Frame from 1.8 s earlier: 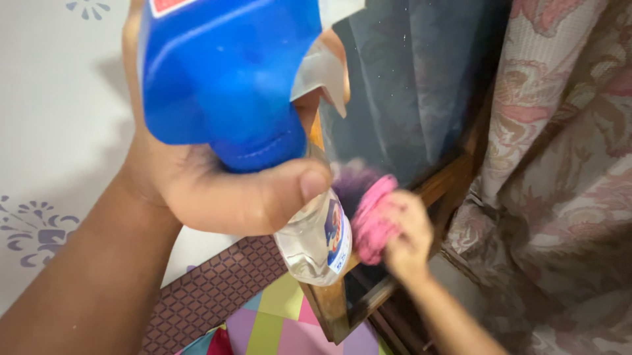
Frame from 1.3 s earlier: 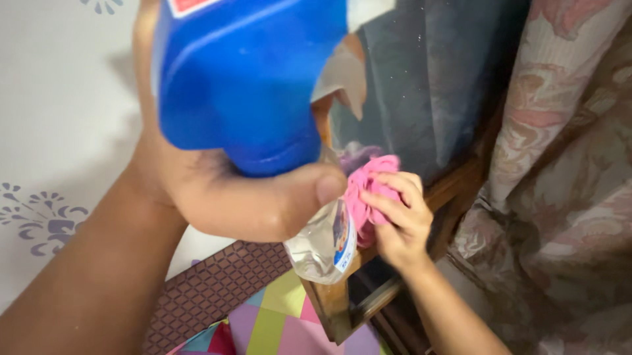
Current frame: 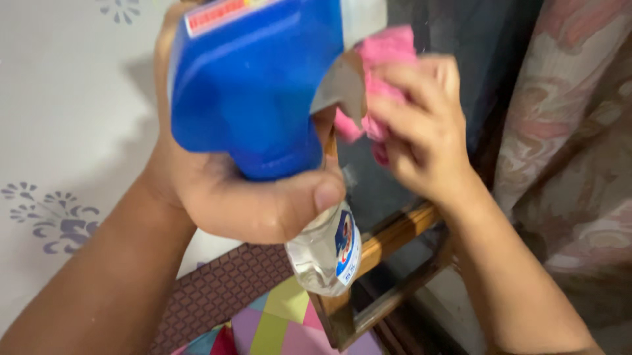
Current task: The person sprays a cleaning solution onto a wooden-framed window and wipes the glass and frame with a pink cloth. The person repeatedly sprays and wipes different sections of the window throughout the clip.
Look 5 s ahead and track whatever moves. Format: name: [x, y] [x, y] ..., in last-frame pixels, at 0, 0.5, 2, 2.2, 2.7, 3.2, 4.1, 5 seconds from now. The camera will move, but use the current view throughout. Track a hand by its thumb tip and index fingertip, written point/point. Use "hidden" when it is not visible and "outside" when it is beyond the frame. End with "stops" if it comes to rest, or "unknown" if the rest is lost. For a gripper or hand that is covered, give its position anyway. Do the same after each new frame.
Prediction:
spray bottle with blue trigger head: [286, 158] [240, 149] [348, 315] [335, 319] [309, 330] [298, 322] [282, 225] [269, 215]
pink cloth: [380, 84] [376, 229] [483, 164] [480, 164] [346, 255] [352, 250] [361, 243] outside
left hand: [315, 185]/[322, 107] [274, 174]/[286, 98] [358, 325]/[354, 303] [355, 331]/[350, 307] [329, 338]/[325, 310] [321, 331]/[318, 307] [306, 173]/[298, 145] [299, 139]/[291, 122]
right hand: [385, 130]/[368, 103] [393, 254]/[377, 245] [478, 180]/[481, 166] [470, 175]/[481, 170] [348, 270]/[338, 252] [326, 101]/[321, 86] [349, 273]/[340, 259] outside

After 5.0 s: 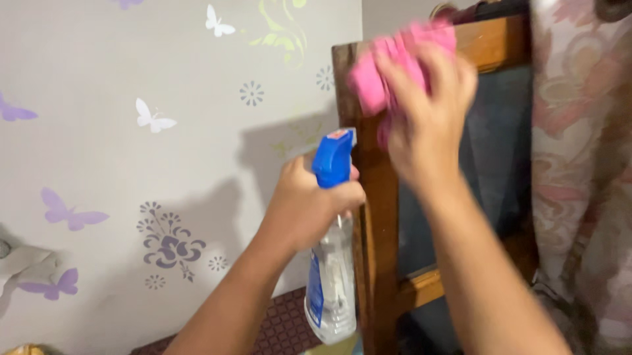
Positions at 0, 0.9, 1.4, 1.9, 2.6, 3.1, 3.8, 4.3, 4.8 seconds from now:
spray bottle with blue trigger head: [333, 235] [316, 288] [324, 316] [325, 326] [343, 339] [340, 346] [377, 350] [391, 354] outside
pink cloth: [400, 67] [366, 134] [384, 289] [406, 149] [393, 321] [391, 264] outside [425, 346] [431, 297]
left hand: [356, 191]/[351, 183] [336, 280]/[331, 259] [343, 313]/[341, 293] [344, 324]/[341, 304] [362, 330]/[353, 313] [359, 339]/[349, 322] [394, 338]/[376, 319] [404, 349]/[383, 330] outside/[351, 341]
right hand: [396, 103]/[382, 68] [373, 148]/[359, 137] [383, 313]/[373, 302] [419, 162]/[402, 150] [385, 345]/[372, 331] [383, 285]/[374, 270] outside outside/[417, 343] [433, 312]/[432, 284]

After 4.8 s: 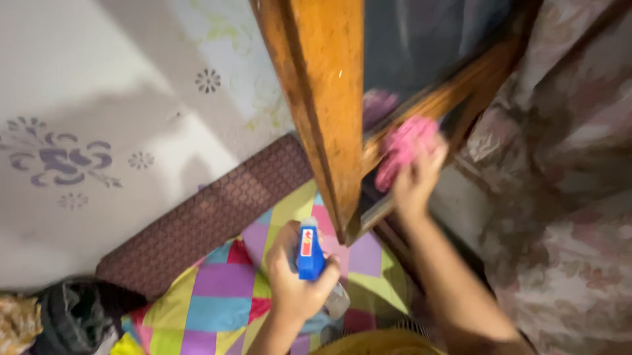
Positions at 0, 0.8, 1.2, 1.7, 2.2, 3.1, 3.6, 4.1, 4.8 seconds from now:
spray bottle with blue trigger head: [315, 266] [300, 276] [309, 269] [317, 275] [333, 277] [383, 261] [400, 258] [447, 194] [457, 185]
pink cloth: [407, 148] [369, 219] [371, 170] [383, 227] [416, 144] [424, 130] [472, 92] [511, 117] [512, 123]
left hand: [335, 252]/[316, 237] [320, 272]/[306, 248] [331, 267]/[320, 246] [340, 275]/[327, 253] [354, 277]/[343, 252] [404, 261]/[392, 238] [426, 252]/[409, 231] [475, 149]/[439, 151] [479, 135]/[443, 142]
right hand: [407, 163]/[409, 135] [369, 222]/[371, 211] [369, 198]/[368, 183] [390, 233]/[385, 219] [413, 164]/[414, 141] [430, 159]/[420, 127] [462, 116]/[455, 92] [518, 118]/[520, 98] [513, 126]/[522, 106]

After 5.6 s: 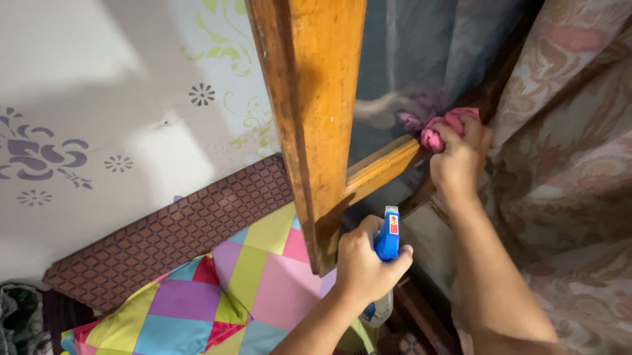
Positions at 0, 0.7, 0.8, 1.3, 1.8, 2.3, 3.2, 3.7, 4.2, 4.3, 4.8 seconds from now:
spray bottle with blue trigger head: [383, 261] [373, 271] [372, 270] [376, 274] [368, 273] [372, 270] [274, 298] [243, 311] [282, 308] [287, 313] [302, 309]
pink cloth: [446, 128] [429, 146] [435, 138] [365, 170] [488, 115] [391, 164] [339, 219] [337, 195] [324, 235] [322, 241] [330, 249]
left hand: [409, 247]/[389, 240] [398, 258]/[377, 249] [398, 260]/[377, 251] [403, 266]/[381, 250] [393, 264]/[378, 238] [396, 265]/[380, 247] [297, 297]/[287, 281] [265, 313]/[253, 297] [297, 314]/[290, 296] [302, 317]/[293, 299] [316, 308]/[307, 299]
right hand: [430, 152]/[424, 134] [414, 145]/[424, 138] [416, 143]/[426, 141] [364, 180]/[369, 161] [485, 103]/[501, 98] [396, 179]/[391, 162] [324, 230]/[327, 224] [322, 201]/[323, 196] [304, 239]/[309, 241] [304, 244]/[308, 245] [305, 266]/[307, 262]

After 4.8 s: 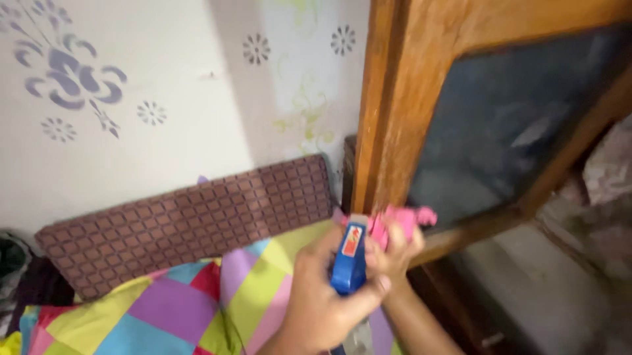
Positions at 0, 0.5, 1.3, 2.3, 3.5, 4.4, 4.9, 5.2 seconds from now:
spray bottle with blue trigger head: [352, 281] [398, 286] [391, 300] [602, 195] [510, 236] [384, 234] [397, 254] [399, 266]
pink cloth: [398, 225] [410, 248] outside [572, 339] [549, 265] [550, 68] [508, 63] [454, 201]
left hand: [379, 286]/[363, 266] [434, 279]/[409, 259] [441, 307]/[428, 276] outside/[601, 155] [562, 221]/[527, 199] [408, 242]/[407, 212] [424, 270]/[420, 243] [427, 283]/[425, 255]
right hand: [356, 244]/[360, 236] [367, 263]/[365, 251] outside/[400, 330] [569, 352]/[580, 329] [552, 264]/[596, 246] [531, 106]/[552, 78] [494, 109]/[500, 91] [433, 220]/[438, 214]

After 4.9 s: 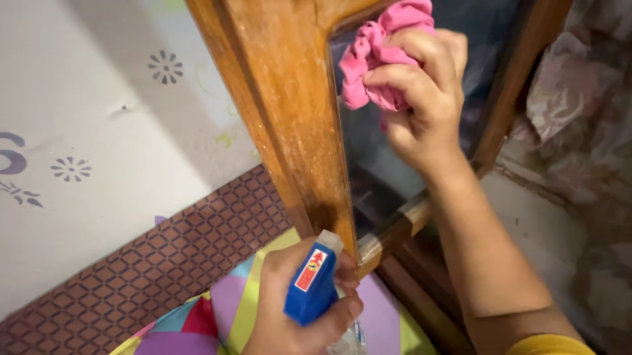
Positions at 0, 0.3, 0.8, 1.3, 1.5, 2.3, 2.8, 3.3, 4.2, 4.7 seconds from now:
spray bottle with blue trigger head: [321, 296] [329, 305] [324, 309] [328, 303] [336, 288] [339, 301] [329, 315] [338, 331] [361, 325] [357, 321]
pink cloth: [383, 57] [388, 197] [468, 129] [477, 57] [470, 18] [467, 144] [415, 193] [475, 161] [363, 266] [466, 164]
left hand: [351, 306]/[344, 274] [359, 317]/[355, 282] [359, 323]/[337, 272] [374, 315]/[355, 283] [371, 295]/[363, 280] [352, 276]/[364, 290] [357, 329]/[358, 287] [366, 341]/[359, 314] [386, 332]/[376, 312] [382, 323]/[371, 307]
right hand: [387, 104]/[384, 89] [374, 221]/[376, 216] [454, 136]/[457, 135] [461, 76]/[470, 48] [443, 61]/[446, 34] [463, 148]/[469, 137] [419, 201]/[418, 197] [467, 169]/[463, 168] [364, 290]/[368, 272] [466, 167]/[468, 155]

